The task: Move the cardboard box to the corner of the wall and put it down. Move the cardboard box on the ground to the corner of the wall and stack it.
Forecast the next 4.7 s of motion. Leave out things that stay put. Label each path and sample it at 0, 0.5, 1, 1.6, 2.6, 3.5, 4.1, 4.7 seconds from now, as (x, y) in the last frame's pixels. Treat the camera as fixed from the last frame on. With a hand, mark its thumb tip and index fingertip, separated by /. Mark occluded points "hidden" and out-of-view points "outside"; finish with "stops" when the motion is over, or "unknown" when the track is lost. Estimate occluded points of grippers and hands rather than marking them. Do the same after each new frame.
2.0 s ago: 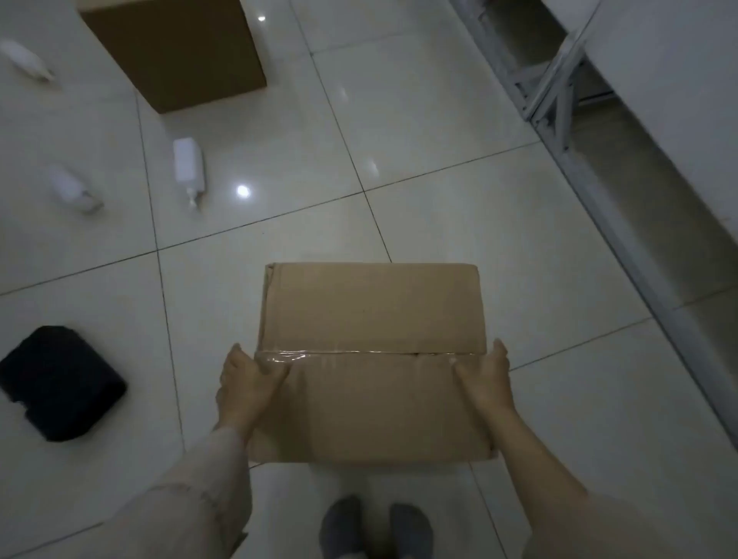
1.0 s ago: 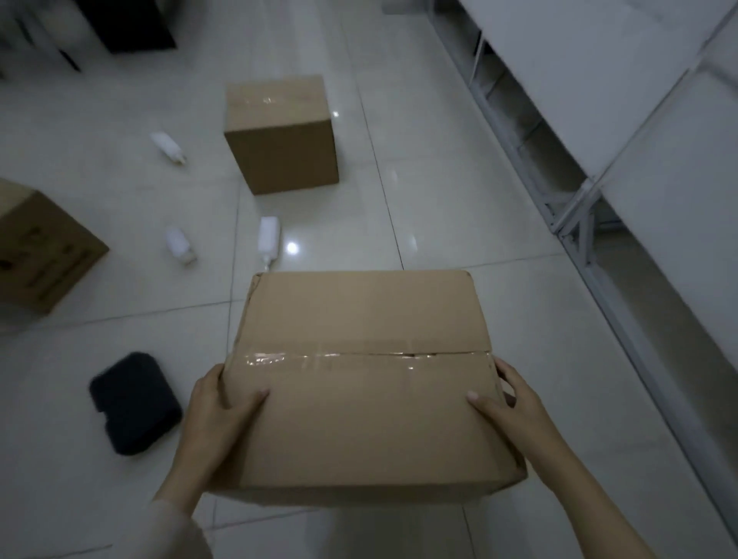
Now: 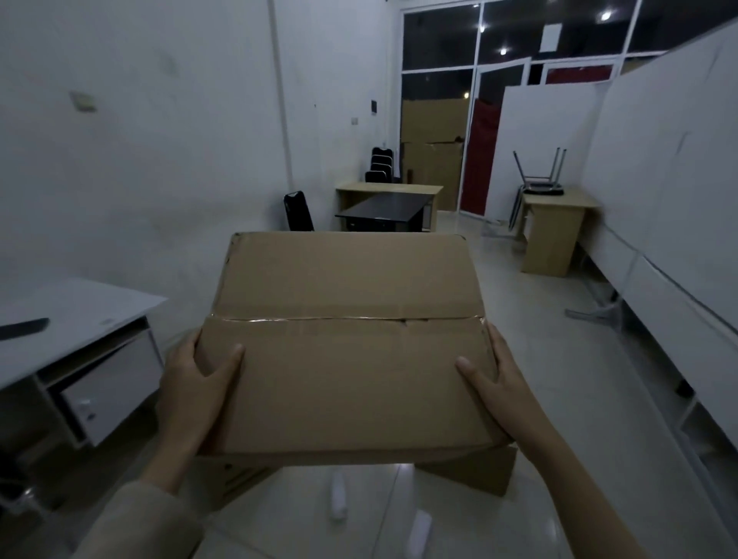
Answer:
taped cardboard box: (349, 341) (316, 270) (271, 243) (239, 226) (196, 278) (179, 341) stops
left hand: (243, 341)/(211, 323) (252, 265)/(227, 262) (224, 240)/(205, 242) (201, 224)/(187, 226) (174, 288)/(161, 292) (173, 354)/(154, 358) (189, 341)/(181, 346) (237, 363)/(232, 370)
right hand: (460, 354)/(489, 313) (380, 266)/(395, 245) (317, 232)/(325, 220) (272, 216)/(277, 208) (222, 266)/(219, 263) (208, 326)/(201, 322) (209, 327)/(202, 331) (227, 339)/(221, 345)

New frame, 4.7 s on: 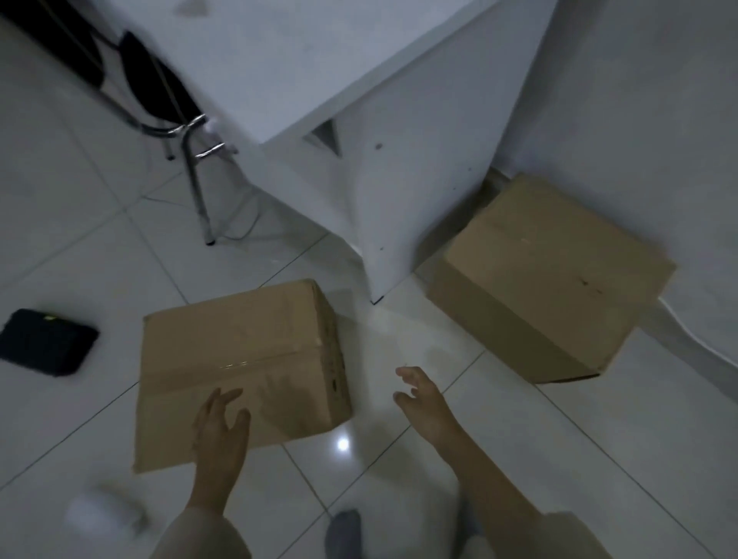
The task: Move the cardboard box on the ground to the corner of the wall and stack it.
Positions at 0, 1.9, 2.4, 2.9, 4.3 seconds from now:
taped cardboard box: (240, 371) (446, 386) (429, 394) (427, 368) (427, 368)
left hand: (237, 417)/(234, 397) (387, 356)/(360, 343) (378, 388)/(370, 384) (203, 482)/(204, 460) unknown
right hand: (389, 397)/(387, 375) (543, 509)/(543, 470) (464, 427)/(483, 404) (296, 430)/(281, 414) unknown

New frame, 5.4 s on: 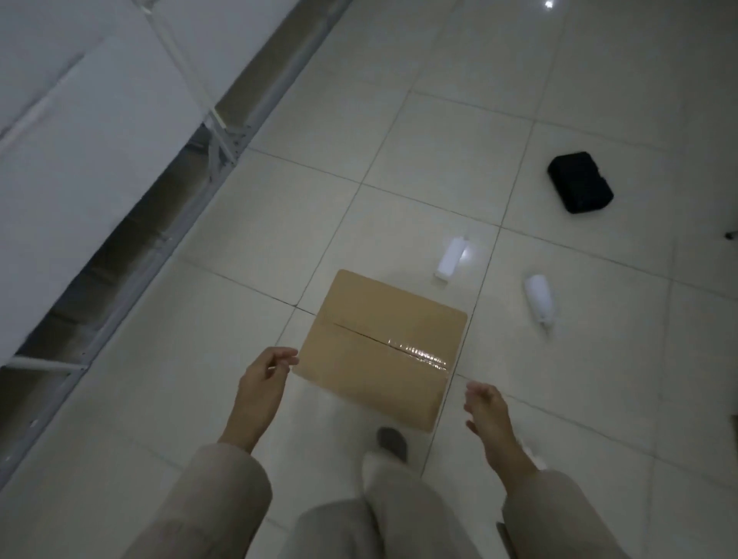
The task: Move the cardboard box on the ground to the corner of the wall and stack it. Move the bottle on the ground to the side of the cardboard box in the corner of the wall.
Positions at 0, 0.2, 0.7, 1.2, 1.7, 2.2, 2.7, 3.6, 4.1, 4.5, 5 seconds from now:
taped cardboard box: (383, 348) (383, 348) (383, 351) (411, 345) (604, 442) outside outside outside outside stops
left hand: (285, 361)/(300, 352) (309, 342)/(314, 334) (338, 349)/(319, 346) (378, 328)/(355, 304) (662, 484)/(603, 407) outside outside outside outside outside (637, 540)/(652, 532)
right hand: (467, 395)/(463, 389) (443, 387)/(455, 380) (428, 388)/(443, 389) (470, 416)/(488, 417) outside outside outside outside outside outside outside

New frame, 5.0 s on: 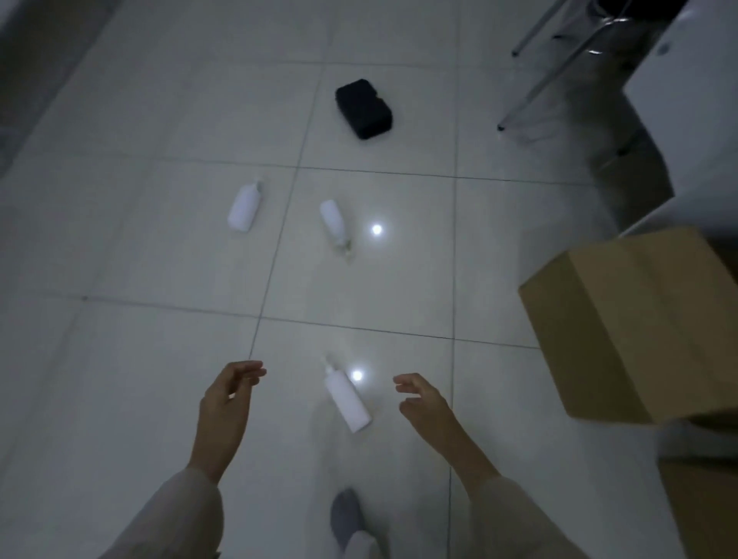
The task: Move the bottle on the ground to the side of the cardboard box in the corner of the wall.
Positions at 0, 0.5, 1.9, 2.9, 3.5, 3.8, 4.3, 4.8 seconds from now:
white pump bottle: (346, 398) (346, 398) (539, 352) (655, 466) (644, 458) stops
left hand: (244, 381)/(261, 368) (265, 402)/(275, 391) (558, 385)/(542, 336) (645, 420)/(676, 388) (638, 418)/(674, 389) (644, 389)/(652, 373) (453, 284)/(453, 275) (249, 210)/(255, 205)
right hand: (402, 410)/(388, 387) (357, 413)/(359, 395) (585, 347)/(591, 327) (702, 480)/(700, 473) (695, 464)/(699, 461) (704, 443)/(707, 432) (523, 308)/(516, 291) (342, 235)/(333, 218)

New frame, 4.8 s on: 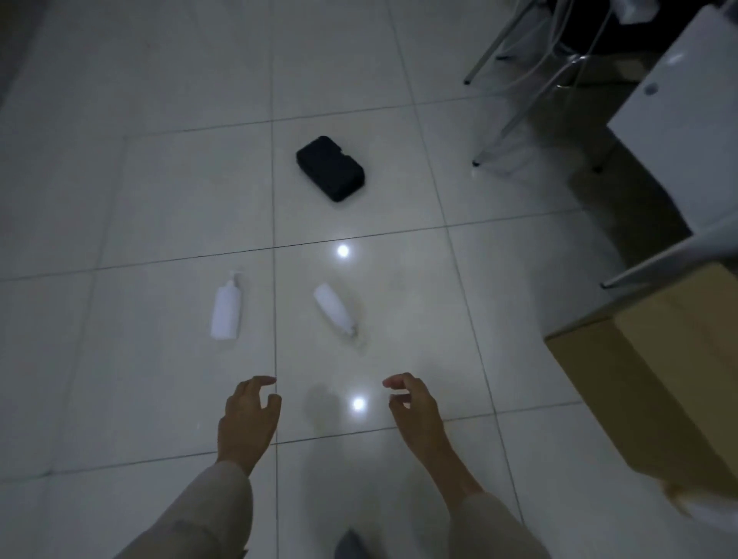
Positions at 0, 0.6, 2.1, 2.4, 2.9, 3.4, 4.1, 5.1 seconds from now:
translucent pump bottle: (334, 309) (334, 309) (270, 180) (366, 69) hidden hidden hidden outside
white pump bottle: (226, 310) (226, 310) (236, 183) (252, 46) hidden hidden outside outside
left hand: (267, 393)/(270, 377) (227, 309)/(227, 301) (224, 188)/(211, 157) outside unknown
right hand: (393, 399)/(380, 386) (325, 310)/(333, 307) (238, 198)/(317, 134) (326, 74)/(493, 0) unknown

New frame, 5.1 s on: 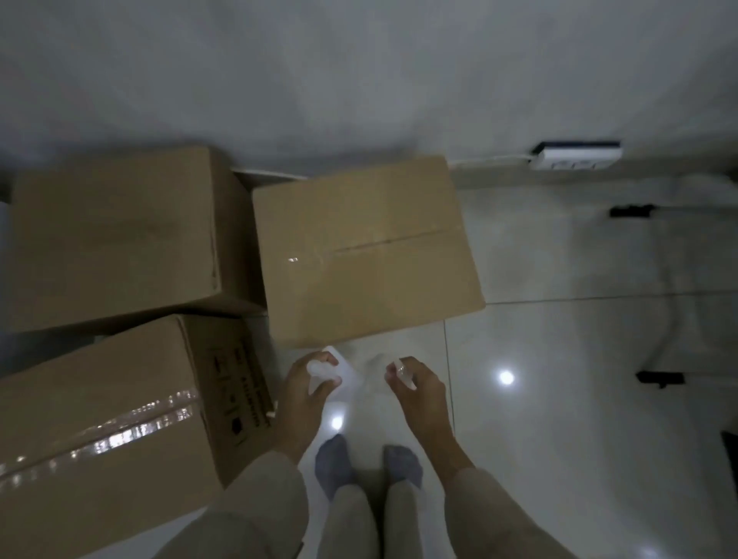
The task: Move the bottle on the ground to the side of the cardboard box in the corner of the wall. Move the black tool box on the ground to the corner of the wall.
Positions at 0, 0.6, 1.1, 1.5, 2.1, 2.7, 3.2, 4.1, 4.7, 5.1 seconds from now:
translucent pump bottle: (386, 372) (379, 357) (378, 366) outside hidden hidden hidden hidden hidden hidden
left hand: (339, 381)/(333, 364) (340, 381)/(341, 366) (307, 369)/(314, 349) outside unknown
right hand: (389, 373)/(390, 380) (383, 361)/(384, 362) (373, 374)/(380, 352) (195, 475)/(184, 426) unknown

